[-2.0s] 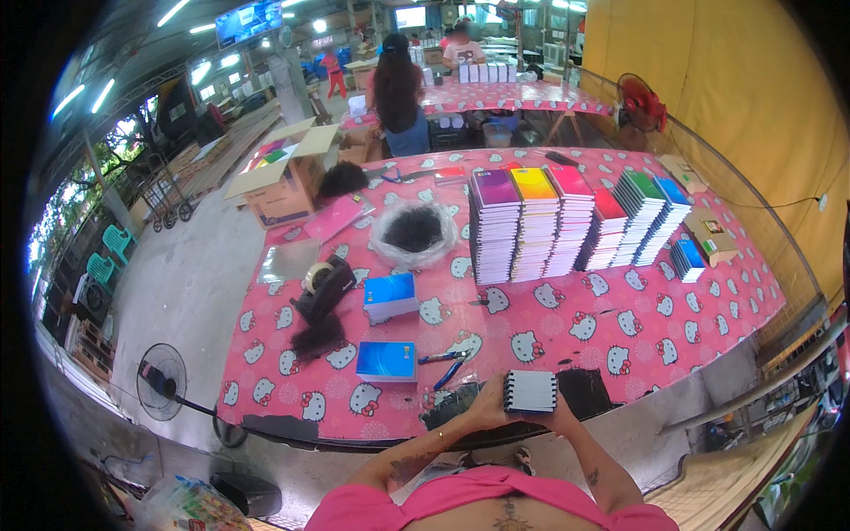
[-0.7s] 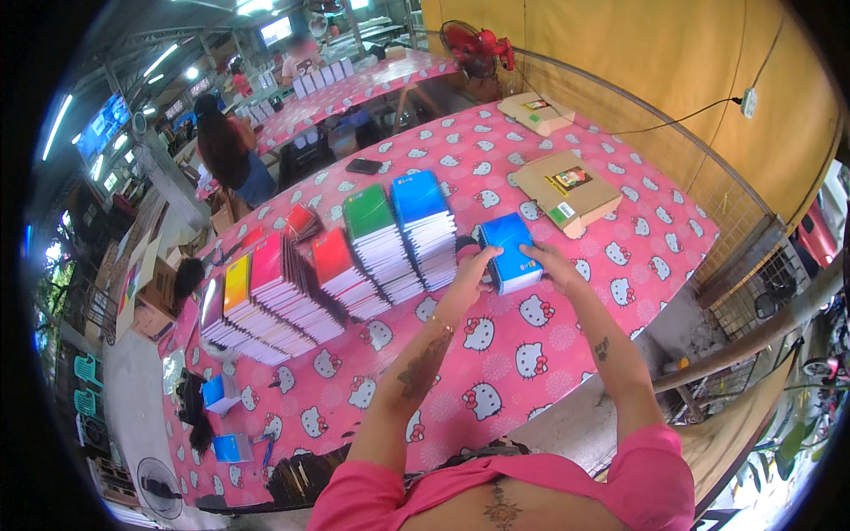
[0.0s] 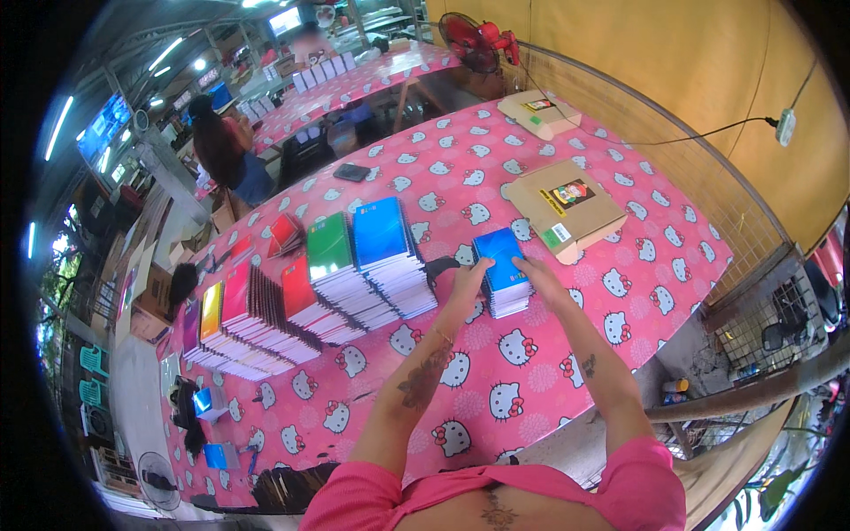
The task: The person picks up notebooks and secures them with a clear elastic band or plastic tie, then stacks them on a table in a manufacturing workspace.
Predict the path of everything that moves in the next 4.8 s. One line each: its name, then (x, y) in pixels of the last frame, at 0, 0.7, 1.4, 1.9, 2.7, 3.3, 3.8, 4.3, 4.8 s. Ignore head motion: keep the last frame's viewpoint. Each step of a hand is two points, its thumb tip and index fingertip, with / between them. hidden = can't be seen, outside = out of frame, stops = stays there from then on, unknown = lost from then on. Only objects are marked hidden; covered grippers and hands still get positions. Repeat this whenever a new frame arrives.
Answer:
left hand: (492, 260)/(490, 269) (479, 257)/(507, 254) (435, 363)/(450, 352) (358, 482)/(356, 468) (241, 496)/(229, 489) (216, 465)/(222, 458) (234, 458)/(238, 450) (237, 473)/(233, 464) (232, 473)/(231, 464)
right hand: (514, 257)/(511, 260) (549, 248)/(520, 255) (545, 300)/(551, 293) (480, 380)/(477, 371) (237, 459)/(238, 453) (246, 432)/(248, 420) (244, 460)/(248, 440) (249, 452)/(260, 443) (246, 448)/(255, 438)

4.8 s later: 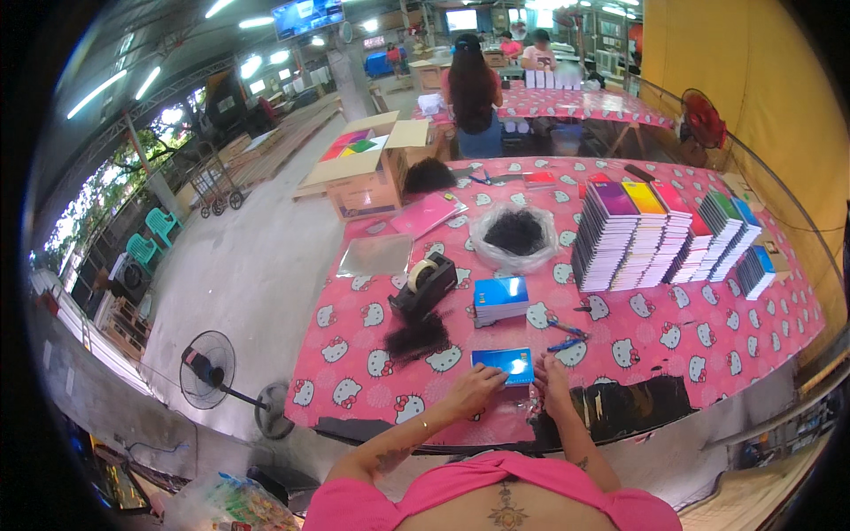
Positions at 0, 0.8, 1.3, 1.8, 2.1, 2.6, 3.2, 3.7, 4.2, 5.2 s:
small blue notebook: (502, 364) (503, 364) (501, 355) (499, 364) (498, 364) (497, 364) (506, 350) (509, 348) (509, 351) (506, 360)
black spiral binding coil: hidden hidden hidden hidden hidden (420, 336) (449, 344) (456, 337) (460, 335) (471, 342)
left hand: (501, 388)/(507, 376) (491, 364)/(491, 364) (494, 373)/(498, 357) (478, 370)/(482, 349) (452, 339)/(448, 325) (436, 348)/(433, 340) (458, 343)/(458, 330) (465, 339)/(463, 330) (464, 339)/(463, 334) (469, 352)/(467, 338)
right hand: (549, 357)/(542, 353) (520, 393)/(530, 370) (517, 373)/(525, 351) (500, 367)/(508, 349) (507, 368)/(513, 354) (505, 369)/(503, 359) (518, 358)/(519, 347) (522, 356)/(522, 341) (521, 357)/(519, 343) (519, 364)/(517, 351)

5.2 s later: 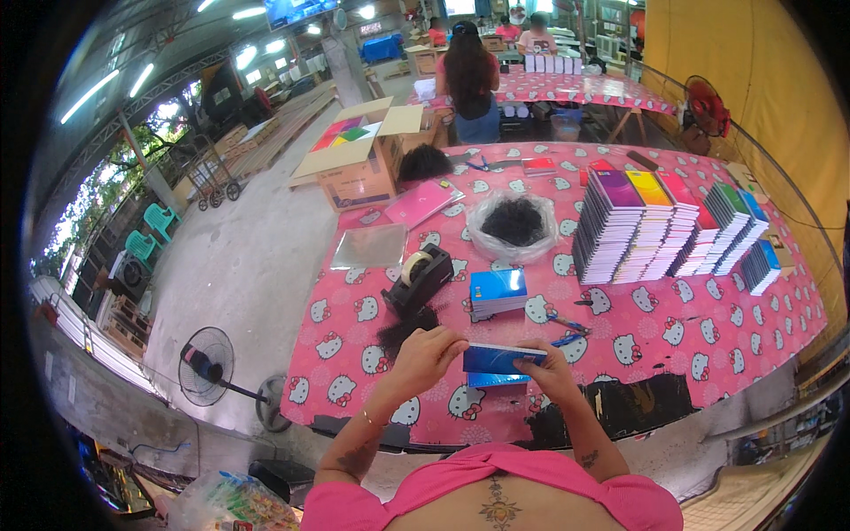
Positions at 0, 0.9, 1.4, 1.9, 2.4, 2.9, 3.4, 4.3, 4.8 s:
small blue notebook: (503, 360) (502, 360) (506, 358) (512, 355) (504, 339) (516, 344) (523, 358) (528, 362) (533, 353)
black spiral binding coil: (466, 342) (481, 342) (493, 337) (510, 341) (500, 323) (513, 334) (527, 346) hidden hidden
left hand: (465, 352)/(462, 338) (480, 349)/(471, 337) (497, 343)/(467, 293) (511, 371)/(488, 318) (518, 387)/(506, 332) (533, 365)/(517, 305) (530, 365)/(525, 323) (524, 365)/(524, 355) (525, 365)/(529, 349)
right hand: (517, 364)/(515, 350) (514, 364)/(509, 347) (508, 362)/(507, 347) (511, 358)/(509, 343) (512, 349)/(507, 339) (512, 356)/(515, 325) (515, 356)/(532, 310) (547, 364)/(547, 358) (544, 353)/(557, 338)

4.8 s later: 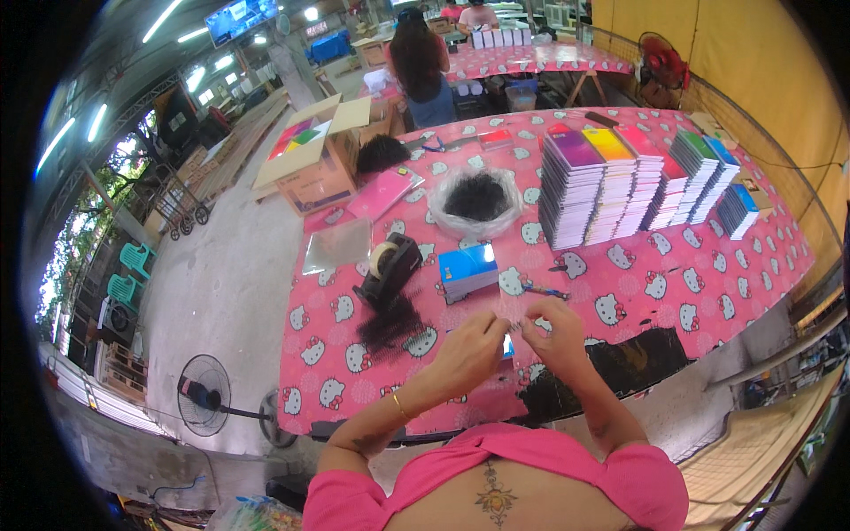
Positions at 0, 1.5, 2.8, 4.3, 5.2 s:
small blue notebook: (510, 328) (596, 323) stops
black spiral binding coil: hidden hidden (426, 328) (451, 328) (474, 309)
left hand: (503, 341)/(503, 324) (464, 348)/(465, 329) (435, 326)/(435, 310) (455, 336)/(454, 320) (486, 343)/(457, 297)
right hand: (520, 326)/(531, 309) (490, 347)/(485, 335) (498, 338)/(497, 326) (501, 343)/(496, 329) (500, 333)/(499, 319)

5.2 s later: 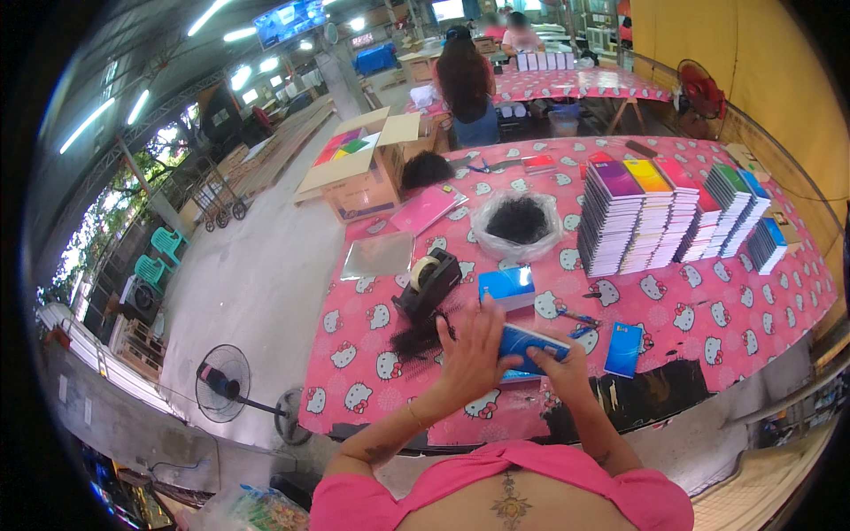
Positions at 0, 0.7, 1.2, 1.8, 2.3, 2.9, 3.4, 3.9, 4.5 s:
small blue notebook: (529, 345) (531, 356) (527, 361) (531, 352) (524, 362) (523, 358) (526, 354) (517, 360) (514, 360)
black spiral binding coil: (510, 327) (519, 339) (517, 345) (525, 340) (519, 346) (518, 346) (519, 350) (509, 358) (509, 358)
left hand: (518, 361)/(495, 314) (516, 345)/(520, 332) (516, 356)/(513, 340) (530, 374)/(511, 318) (514, 354)/(511, 329) (529, 373)/(502, 319) (509, 356)/(508, 345) (506, 366)/(504, 355) (506, 364)/(504, 354)
right hand: (532, 352)/(533, 338) (529, 360)/(531, 332) (527, 367)/(527, 333) (524, 361)/(522, 338) (520, 365)/(518, 351) (518, 360)/(515, 338) (517, 364)/(513, 349) stops

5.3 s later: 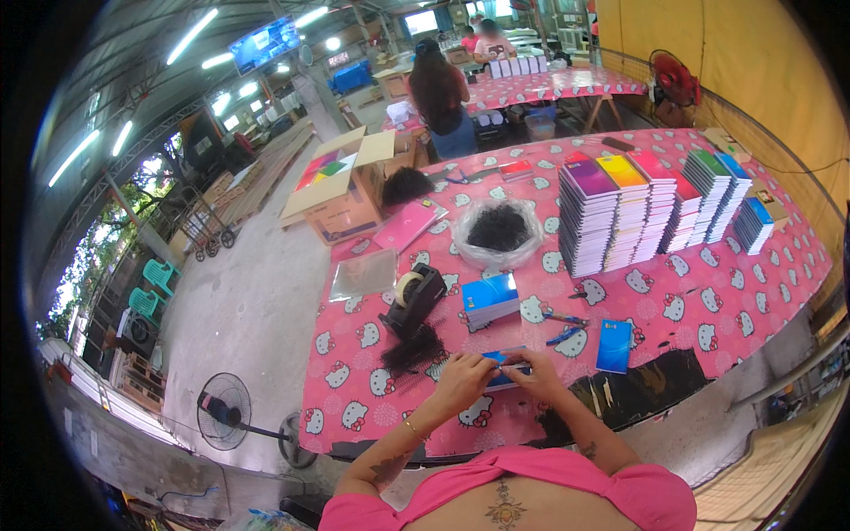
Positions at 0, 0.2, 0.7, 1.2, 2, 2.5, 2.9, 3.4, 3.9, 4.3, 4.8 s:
black spiral binding coil: (503, 366) (506, 369) (502, 362) (500, 342) (511, 358) (513, 364) stops
left hand: (496, 373)/(495, 364) (500, 375)/(497, 365) (510, 386)/(492, 344) (523, 391)/(514, 352) (505, 365)/(502, 354) (505, 370)/(503, 362) (508, 372)/(502, 364) (510, 370)/(505, 360) (516, 369)/(513, 360) (516, 376)/(510, 365) (510, 370)/(515, 356)
right hand: (507, 369)/(505, 357) (510, 377)/(505, 363) (503, 372)/(498, 368) (510, 365)/(506, 364) (516, 365)/(513, 351) (517, 368)/(515, 359) (522, 370)/(518, 358) (525, 361)/(519, 356) (527, 362)/(521, 360) (524, 365)/(525, 363) (519, 372)/(516, 349)

